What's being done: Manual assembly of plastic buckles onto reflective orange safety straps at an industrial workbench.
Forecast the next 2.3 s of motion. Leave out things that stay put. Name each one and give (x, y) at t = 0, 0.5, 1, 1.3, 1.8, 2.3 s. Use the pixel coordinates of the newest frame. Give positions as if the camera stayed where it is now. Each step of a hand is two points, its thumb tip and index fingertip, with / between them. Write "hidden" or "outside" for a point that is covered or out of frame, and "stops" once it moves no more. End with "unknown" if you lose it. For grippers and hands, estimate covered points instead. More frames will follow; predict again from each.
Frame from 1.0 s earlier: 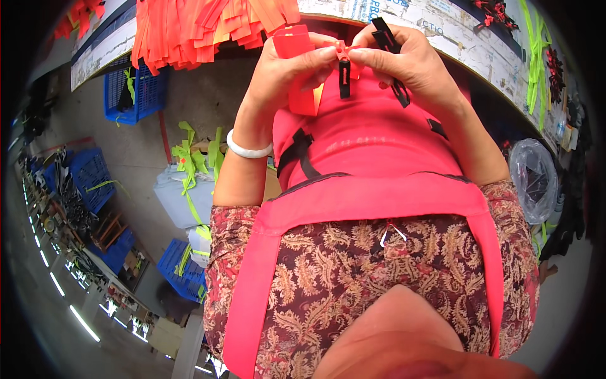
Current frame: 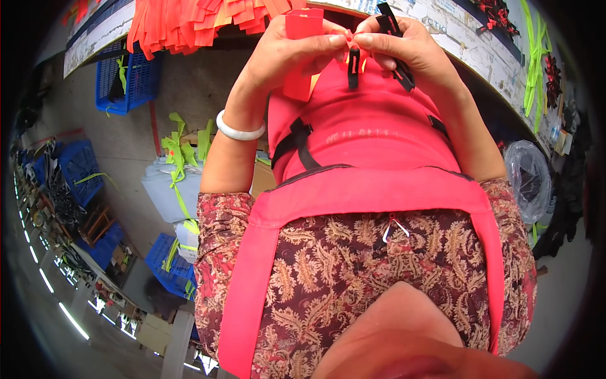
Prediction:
orange reflective straps: (304, 28) (300, 32) (305, 33) (315, 43) (316, 43) (321, 55)
black buckle with orange tie: (353, 64) (348, 69) (364, 55) (347, 64) (353, 67) (354, 73)
bunch of black plastic buckles: (394, 42) (392, 43) (392, 31) (389, 49) (389, 51) (382, 59)
left hand: (341, 40)/(345, 40) (336, 41)/(344, 42) (342, 41)/(346, 37) (346, 49)/(349, 42) (350, 50)/(353, 43) (346, 58)/(353, 51)
right hand: (361, 40)/(359, 43) (358, 47)/(360, 48) (359, 33)/(353, 29) (355, 52)/(352, 38) (354, 49)/(355, 36) (348, 58)/(348, 44)

